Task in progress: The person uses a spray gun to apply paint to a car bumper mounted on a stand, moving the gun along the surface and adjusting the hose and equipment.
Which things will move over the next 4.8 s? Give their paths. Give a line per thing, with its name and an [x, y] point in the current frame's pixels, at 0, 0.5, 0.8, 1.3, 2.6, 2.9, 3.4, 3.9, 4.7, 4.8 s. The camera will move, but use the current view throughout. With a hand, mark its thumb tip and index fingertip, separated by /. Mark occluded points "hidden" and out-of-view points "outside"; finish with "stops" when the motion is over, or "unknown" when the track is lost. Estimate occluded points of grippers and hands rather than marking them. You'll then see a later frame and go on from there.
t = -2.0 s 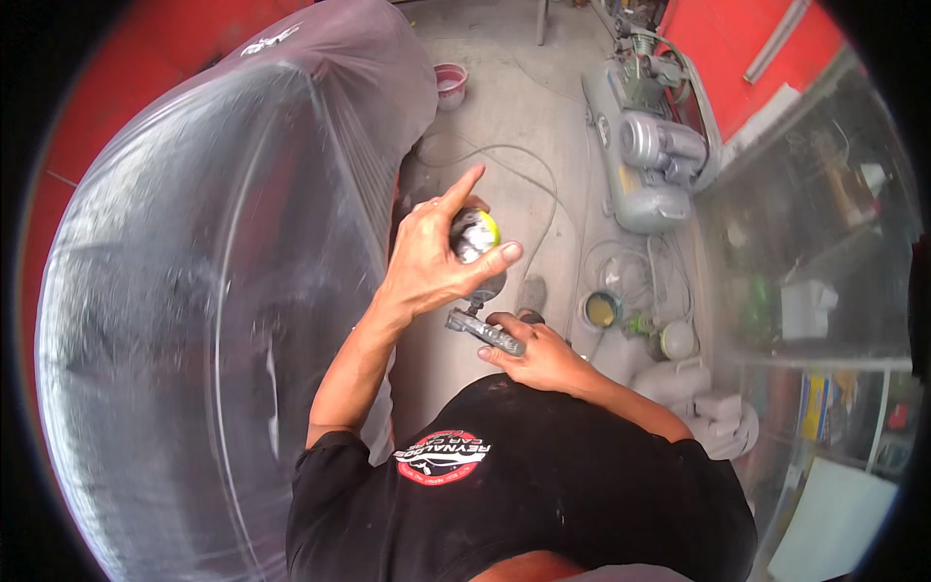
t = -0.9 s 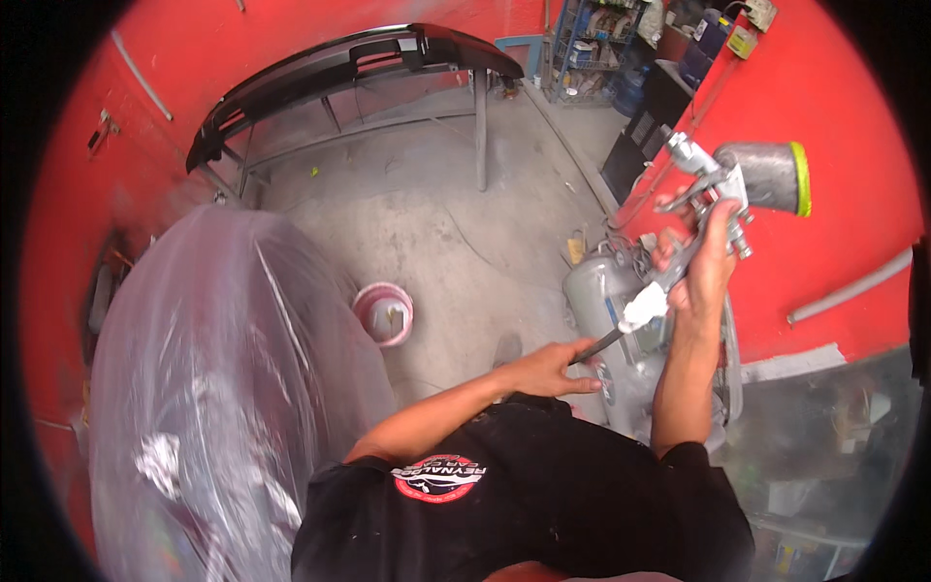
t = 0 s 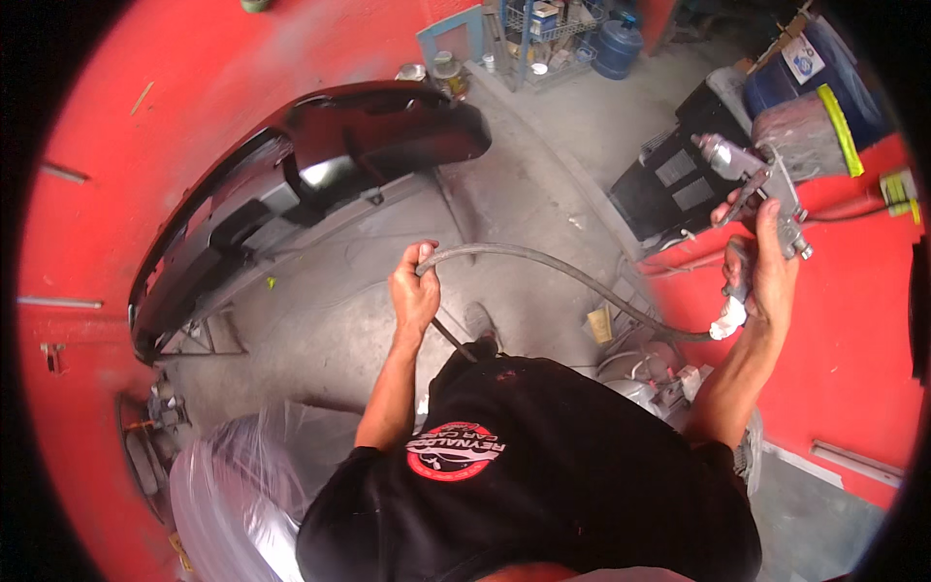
spray gun with yellow-rimmed paint cup: [771, 178] [682, 29] outside [609, 11] [476, 156] [474, 170] [476, 189] [455, 137] [502, 135] [500, 140]
long grey air hose: [560, 266] outside outside [614, 96] [494, 232] [494, 235] [502, 238] [480, 220] [561, 153] [556, 156]
left hand: [430, 251]/[435, 250] [403, 25]/[395, 19] [446, 4]/outside [570, 79]/[556, 59] [527, 260]/[512, 273] [529, 263]/[512, 277] [535, 251]/[518, 265] [527, 247]/[506, 260] [520, 170]/[514, 172] [517, 167]/[515, 165]
right hand: [773, 201]/[736, 205] [693, 40]/[665, 53] outside/[638, 6] [633, 20]/[623, 41] [495, 158]/[476, 169] [495, 174]/[483, 180] [496, 192]/[481, 190] [470, 145]/[458, 154] [515, 132]/[502, 152] [512, 152]/[507, 160]

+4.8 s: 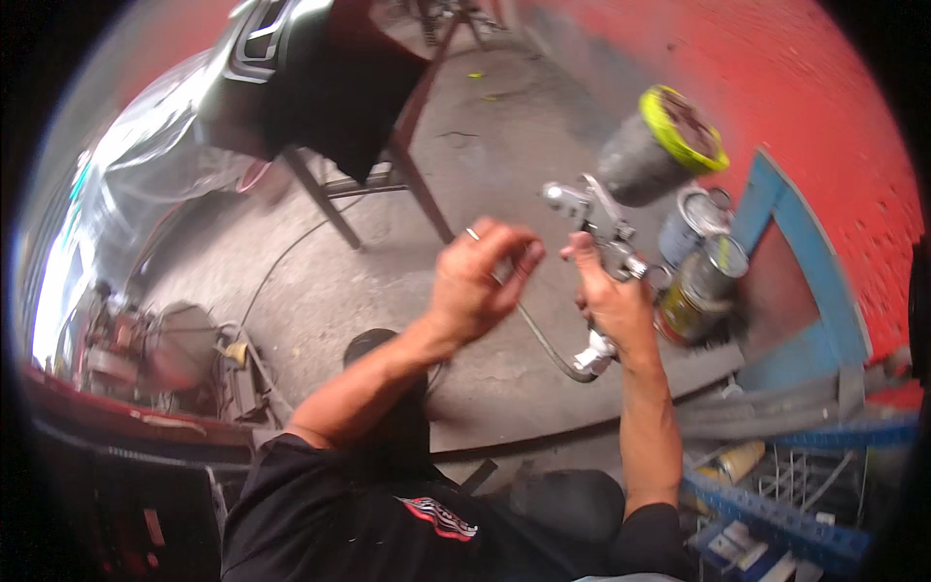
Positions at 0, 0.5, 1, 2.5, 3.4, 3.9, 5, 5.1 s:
spray gun with yellow-rimmed paint cup: [614, 211] [594, 232] [631, 227] [400, 230] [425, 255] [468, 276] [520, 186] [539, 186]
long grey air hose: [541, 339] [539, 369] [462, 285] [311, 263] [312, 254] [354, 269] [375, 253] [382, 251]
left hand: [534, 257]/[533, 242] [578, 287]/[603, 270] [543, 296]/[544, 296] [372, 342]/[373, 357] [360, 363]/[371, 372] [385, 366]/[407, 378] [360, 327]/[363, 289] [361, 330]/[362, 291]
right hand: [576, 236]/[573, 256] [560, 290]/[562, 292] [620, 246]/[589, 254] [336, 256]/[361, 267] [354, 270]/[369, 280] [411, 287]/[424, 291] [487, 210]/[482, 230] [507, 200]/[502, 220]

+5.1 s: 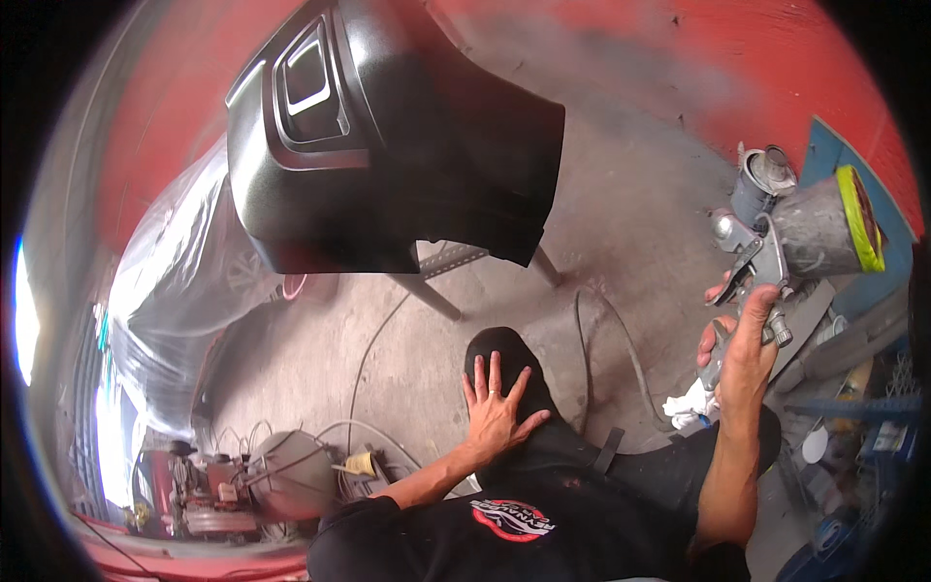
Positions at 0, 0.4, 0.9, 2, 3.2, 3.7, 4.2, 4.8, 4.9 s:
spray gun with yellow-rimmed paint cup: [774, 258] [685, 170] [733, 84] [636, 255] outside hidden hidden hidden hidden
long grey air hose: [631, 349] [641, 300] [720, 296] [428, 424] [637, 404] [708, 436] [604, 519] [656, 433] [706, 369]
left hand: [546, 413]/[528, 375] [553, 462]/[532, 429] [589, 579]/[534, 515] outside/[546, 567] [733, 456]/[689, 417] [480, 465]/[480, 453] [416, 462]/[410, 459] [504, 462]/[501, 466] [532, 445]/[530, 445]
right hand: [777, 286]/[727, 284] [749, 225]/[662, 270] [718, 100]/[713, 172] [638, 270]/[626, 345] outside/[576, 71] unknown

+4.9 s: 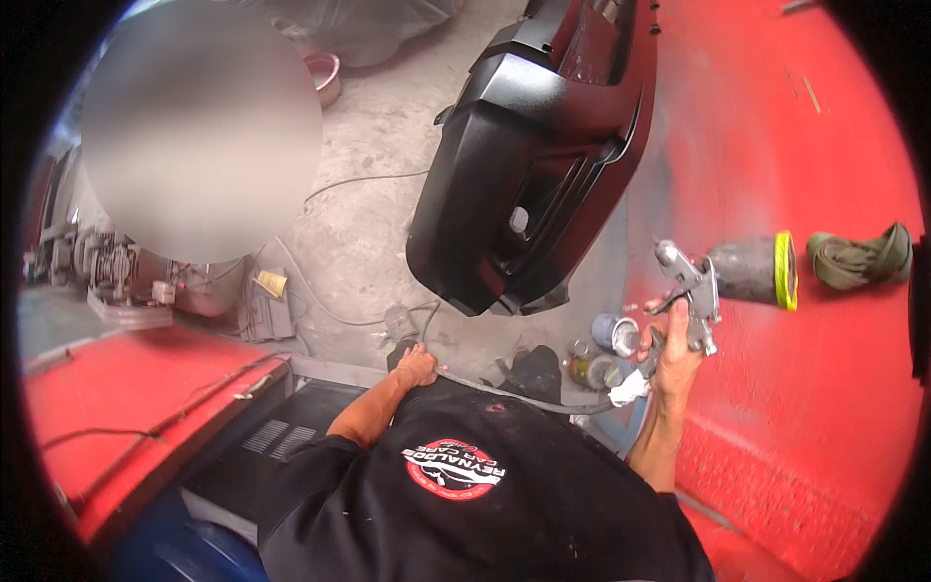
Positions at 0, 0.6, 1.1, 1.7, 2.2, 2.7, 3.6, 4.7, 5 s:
spray gun with yellow-rimmed paint cup: [707, 285] [714, 158] [553, 248] [626, 112] [676, 64] [550, 196] [689, 143] [705, 164] [723, 187]
long grey air hose: [516, 397] [623, 315] [621, 321] [637, 277] [658, 235] [638, 251] [664, 261] [659, 290] [666, 306]
left hand: [441, 374]/[434, 367] [555, 373]/[551, 368] [551, 379]/[546, 373] [576, 349]/[571, 345] [614, 313]/[606, 314] [606, 319]/[600, 320] [608, 326]/[596, 317] [601, 328]/[591, 318] [578, 336]/[566, 330]
right hand: [681, 302]/[665, 297] [700, 184]/[687, 199] [561, 286]/[566, 279] [614, 143]/[609, 145] [658, 84]/[653, 93] [557, 238]/[558, 223] [676, 170]/[672, 178] [697, 192]/[692, 203] [707, 209]/[705, 211]

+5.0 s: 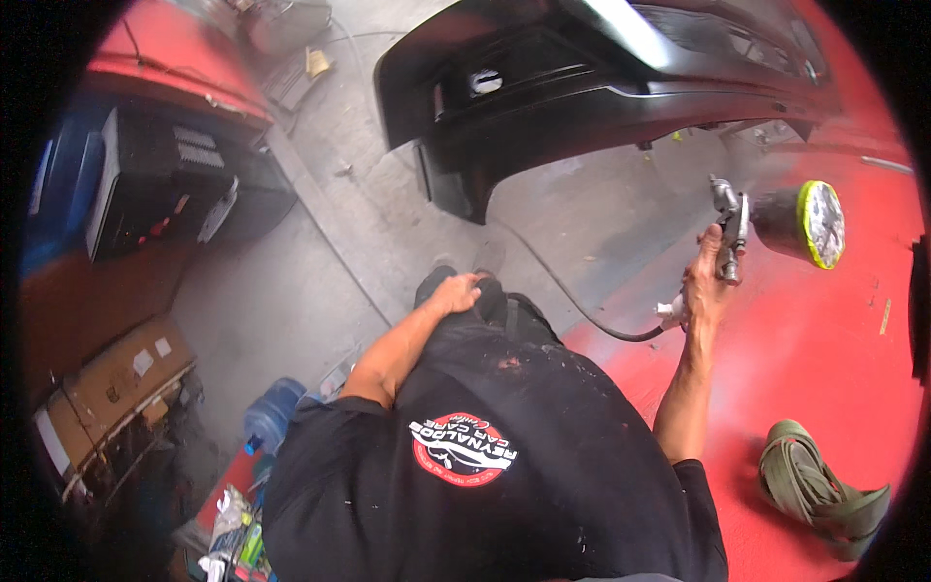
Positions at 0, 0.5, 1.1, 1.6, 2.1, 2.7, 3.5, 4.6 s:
spray gun with yellow-rimmed paint cup: [746, 221] [479, 198] [653, 224] [731, 232] [556, 270] [545, 292] [529, 258] [762, 225]
long grey air hose: [575, 303] [496, 338] [535, 334] [592, 305] [535, 320] [487, 279] [491, 335] [717, 348]
left hand: [478, 295]/[475, 281] [392, 348]/[388, 347] [379, 330]/[376, 329] [392, 341]/[388, 341] [433, 368]/[426, 367] [487, 373]/[452, 348] [443, 364]/[422, 336] [726, 303]/[723, 300]
right hand: [708, 225]/[705, 240] [461, 251]/[483, 249] [617, 255]/[626, 259] [692, 242]/[695, 255] [563, 299]/[571, 285] [526, 320]/[536, 306] [501, 294]/[519, 295] [779, 255]/[741, 256]

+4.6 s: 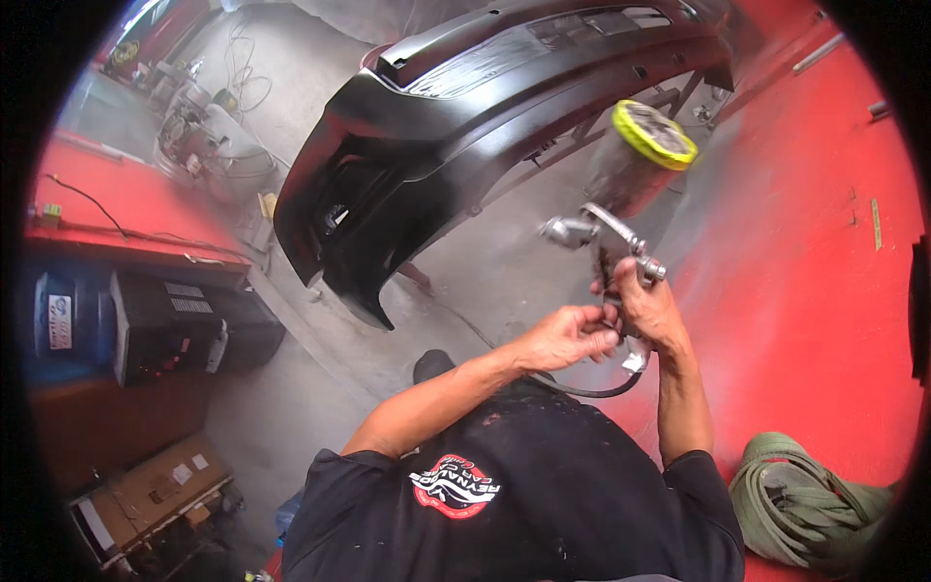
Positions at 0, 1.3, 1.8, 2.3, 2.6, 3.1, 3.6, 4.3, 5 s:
spray gun with yellow-rimmed paint cup: [617, 226] [548, 118] [701, 46] [773, 74] [744, 64] [645, 47] [541, 135] [749, 93] [746, 60]
long grey air hose: [585, 393] [584, 365] [677, 292] [710, 250] [703, 272] [717, 265] [682, 284] [690, 283] [717, 253]
left hand: [609, 333]/[617, 328] [496, 346]/[495, 328] [515, 305]/[499, 313] [579, 312]/[570, 314] [555, 326]/[546, 328] [561, 328]/[549, 335] [558, 329]/[547, 344] [544, 322]/[529, 325] [546, 321]/[534, 325]
right hand: [626, 254]/[603, 274] [580, 122]/[559, 174] [697, 60]/[701, 83] [758, 73]/[757, 91] [740, 68]/[737, 85] [655, 57]/[644, 82] [573, 160]/[558, 186] [738, 96]/[732, 109] [744, 69]/[738, 86]

